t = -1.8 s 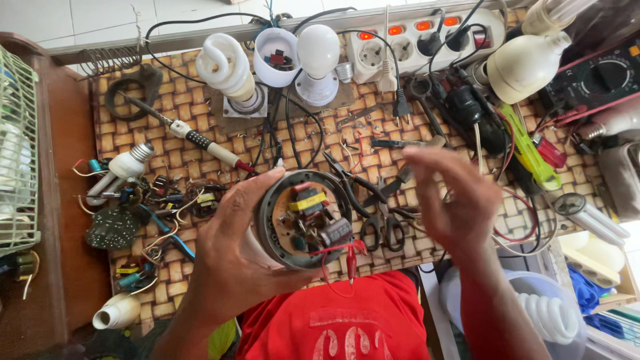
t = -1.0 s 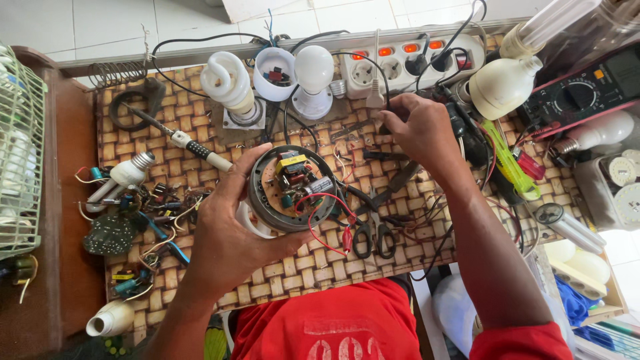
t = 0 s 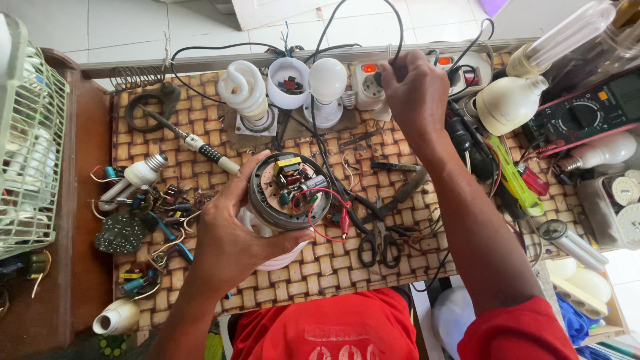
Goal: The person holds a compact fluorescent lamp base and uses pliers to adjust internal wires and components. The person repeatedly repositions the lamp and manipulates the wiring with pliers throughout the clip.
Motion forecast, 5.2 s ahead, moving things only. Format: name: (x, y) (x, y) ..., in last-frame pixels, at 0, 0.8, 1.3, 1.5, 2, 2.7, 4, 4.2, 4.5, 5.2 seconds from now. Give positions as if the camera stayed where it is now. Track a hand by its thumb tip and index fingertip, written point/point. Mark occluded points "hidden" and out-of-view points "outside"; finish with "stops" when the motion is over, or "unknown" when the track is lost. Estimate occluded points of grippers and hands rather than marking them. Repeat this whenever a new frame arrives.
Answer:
large spiral fluorescent lamp with exposed circuit board: (286, 197) (281, 196) (283, 194) (284, 193) (283, 193) (284, 193) (277, 186) (278, 195) (273, 226) (237, 230)
black power plug with cord: (386, 76) (380, 77) (376, 77) (378, 79) (383, 75) (376, 77) (375, 82) (385, 104) (380, 163) (370, 164)
red alligator clip with lead: (344, 222) (342, 210) (343, 210) (344, 212) (342, 211) (344, 211) (337, 206) (332, 216) (319, 264) (285, 270)
left hand: (309, 234)/(269, 156) (305, 232)/(263, 155) (305, 230)/(263, 153) (306, 230)/(264, 153) (304, 231)/(263, 153) (305, 232)/(262, 153) (302, 224)/(259, 147) (297, 241)/(254, 156) (286, 271)/(255, 186) (251, 276)/(214, 193)
right hand: (381, 63)/(393, 70) (374, 64)/(388, 70) (375, 64)/(388, 70) (374, 65)/(388, 71) (379, 64)/(393, 69) (373, 68)/(387, 73) (376, 71)/(385, 72) (386, 82)/(392, 81) (381, 147)/(388, 147) (296, 262)/(287, 243)

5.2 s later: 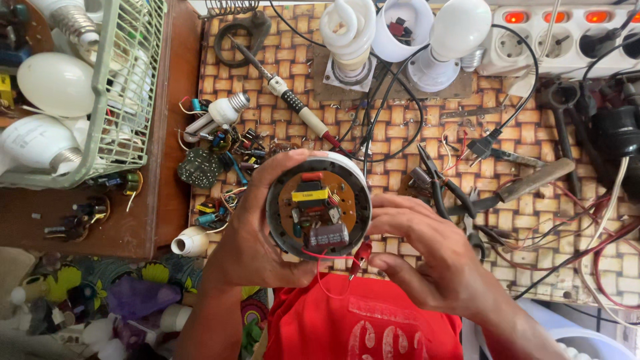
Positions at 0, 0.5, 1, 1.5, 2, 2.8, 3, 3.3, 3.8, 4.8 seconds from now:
large spiral fluorescent lamp with exposed circuit board: (319, 206) (314, 208) (297, 202) (298, 197) (297, 202) (288, 189) (284, 189) (291, 180) (316, 189) (289, 173)
red alligator clip with lead: (360, 257) (356, 265) (365, 247) (377, 261) (388, 247) (512, 179) (584, 143) (537, 154) stops
black-handled needle-nose pliers: (437, 179) (437, 179) (437, 179) (437, 179) (437, 179) (437, 179) (437, 179) (437, 179) (437, 179) (488, 200)
left hand: (325, 259)/(302, 158) (329, 273)/(297, 155) (316, 264)/(286, 154) (319, 251)/(286, 152) (312, 256)/(286, 155) (300, 244)/(282, 139) (292, 242)/(282, 140) (294, 236)/(288, 131) (328, 248)/(320, 143) (302, 223)/(293, 124)
right hand: (379, 257)/(370, 230) (353, 271)/(355, 251) (362, 247)/(364, 236) (361, 279)/(366, 265) (374, 255)/(379, 248) (481, 176)/(501, 172) (549, 144)/(580, 130) (534, 159)/(583, 135) (427, 215)/(449, 201) (458, 212)/(485, 227)

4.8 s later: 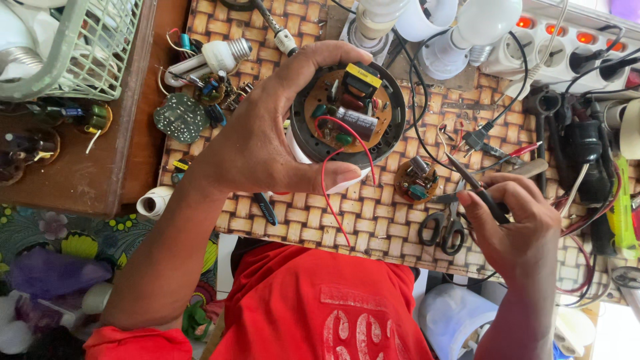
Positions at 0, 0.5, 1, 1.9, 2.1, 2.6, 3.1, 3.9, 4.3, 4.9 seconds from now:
large spiral fluorescent lamp with exposed circuit board: (346, 114) (349, 117) (359, 135) (357, 183) (360, 181) (364, 181) (368, 181) (374, 184) (373, 183) (362, 191)
black-handled needle-nose pliers: (477, 188) (472, 186) (468, 192) (464, 226) (465, 225) (469, 224) (470, 223) (481, 223) (469, 227) (452, 238)
left hand: (355, 171)/(358, 58) (362, 184)/(368, 66) (376, 209)/(380, 81) (397, 256)/(383, 164) (401, 251)/(387, 164) (419, 242)/(409, 181) (419, 242)/(413, 182) (423, 238)/(412, 173) (422, 240)/(403, 169) (402, 253)/(381, 193)
right hand: (461, 193)/(484, 208) (458, 194)/(468, 203) (459, 202)/(468, 208) (458, 235)/(486, 237) (462, 234)/(485, 237) (470, 241)/(495, 240) (473, 238)/(502, 235) (498, 249)/(514, 233) (462, 233)/(484, 238) (442, 251)/(450, 247)

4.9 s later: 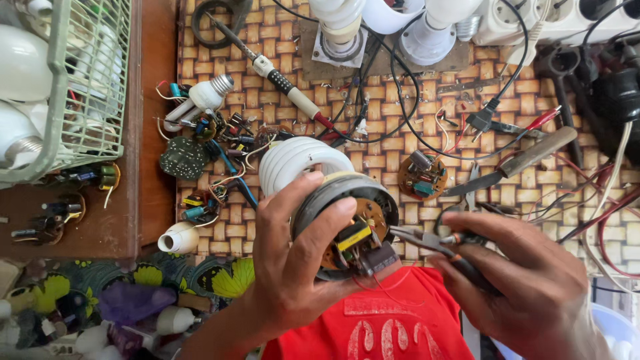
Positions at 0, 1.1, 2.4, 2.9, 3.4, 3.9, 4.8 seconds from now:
large spiral fluorescent lamp with exposed circuit board: (331, 208) (335, 207) (339, 209) (340, 208) (341, 208) (341, 209) (343, 230)
black-handled needle-nose pliers: (438, 243) (438, 264) stops
left hand: (387, 265)/(345, 209) (369, 238)/(368, 234) (380, 247)/(372, 237) (375, 244)/(374, 238) (374, 244)/(376, 237) (382, 251)/(376, 238) (398, 292)/(356, 236)
right hand: (436, 257)/(445, 251) (435, 282)/(426, 276) (444, 289)/(437, 277) (443, 290)/(437, 279) (440, 292)/(441, 289) (438, 287)/(440, 287) (447, 276)/(458, 274)

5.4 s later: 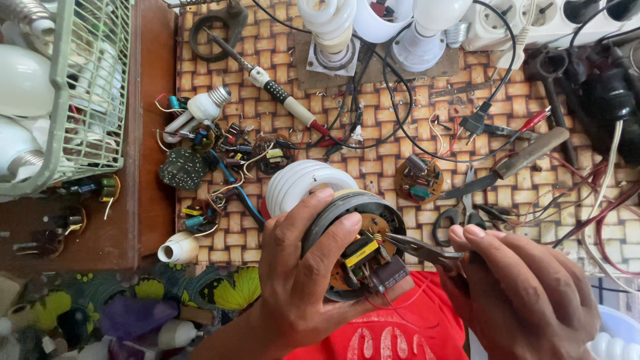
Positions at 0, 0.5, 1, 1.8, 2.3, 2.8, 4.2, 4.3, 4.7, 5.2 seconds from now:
large spiral fluorescent lamp with exposed circuit board: (339, 228) (336, 228) (330, 228) (310, 228) (310, 221) (307, 222) (308, 239) (311, 238) (315, 236) (321, 235)
black-handled needle-nose pliers: (440, 257) (443, 255) (436, 250) (431, 236) (424, 228) (423, 230) (426, 253) (424, 255) (423, 257) (437, 269)
left hand: (407, 283)/(349, 224) (406, 273)/(346, 218) (402, 268)/(340, 209) (390, 265)/(321, 206) (387, 252)/(319, 199) (387, 257)/(320, 199) (378, 277)/(328, 223) (378, 274)/(328, 221) (381, 274)/(337, 220) (387, 278)/(348, 223)
right hand: (441, 257)/(454, 240) (448, 255)/(458, 238) (446, 255)/(454, 239) (432, 244)/(457, 243) (421, 241)/(439, 206) (424, 246)/(451, 216) (431, 246)/(442, 244) (429, 249)/(440, 247) (427, 261)/(438, 226) (451, 269)/(453, 233)

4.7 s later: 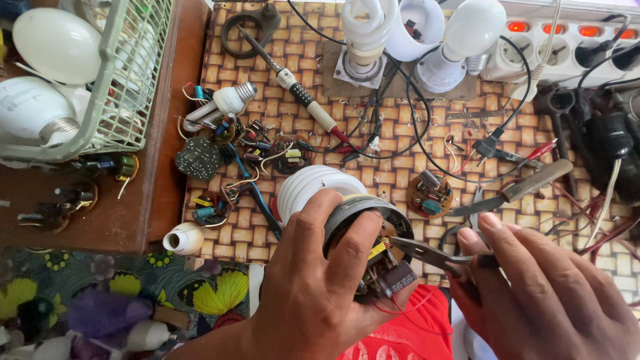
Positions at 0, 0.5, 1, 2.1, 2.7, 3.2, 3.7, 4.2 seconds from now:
large spiral fluorescent lamp with exposed circuit board: (351, 230) (357, 229) (356, 231) (365, 232) (367, 232) (363, 230) (367, 227) (373, 229)
black-handled needle-nose pliers: (448, 262) (466, 272) (467, 267) (480, 280) (483, 281) (448, 260) (449, 256) (450, 251)
left hand: (412, 273)/(377, 216) (418, 277)/(388, 219) (415, 285)/(390, 222) (414, 278)/(411, 226) (418, 289)/(410, 227) (411, 281)/(392, 224) (413, 279)/(395, 217) (418, 284)/(402, 214)
right hand: (451, 266)/(464, 233) (479, 273)/(484, 239) (485, 282)/(488, 239) (499, 276)/(514, 248) (502, 284)/(524, 260) (460, 268)/(473, 258) (457, 264)/(474, 255) (454, 258)/(471, 264)

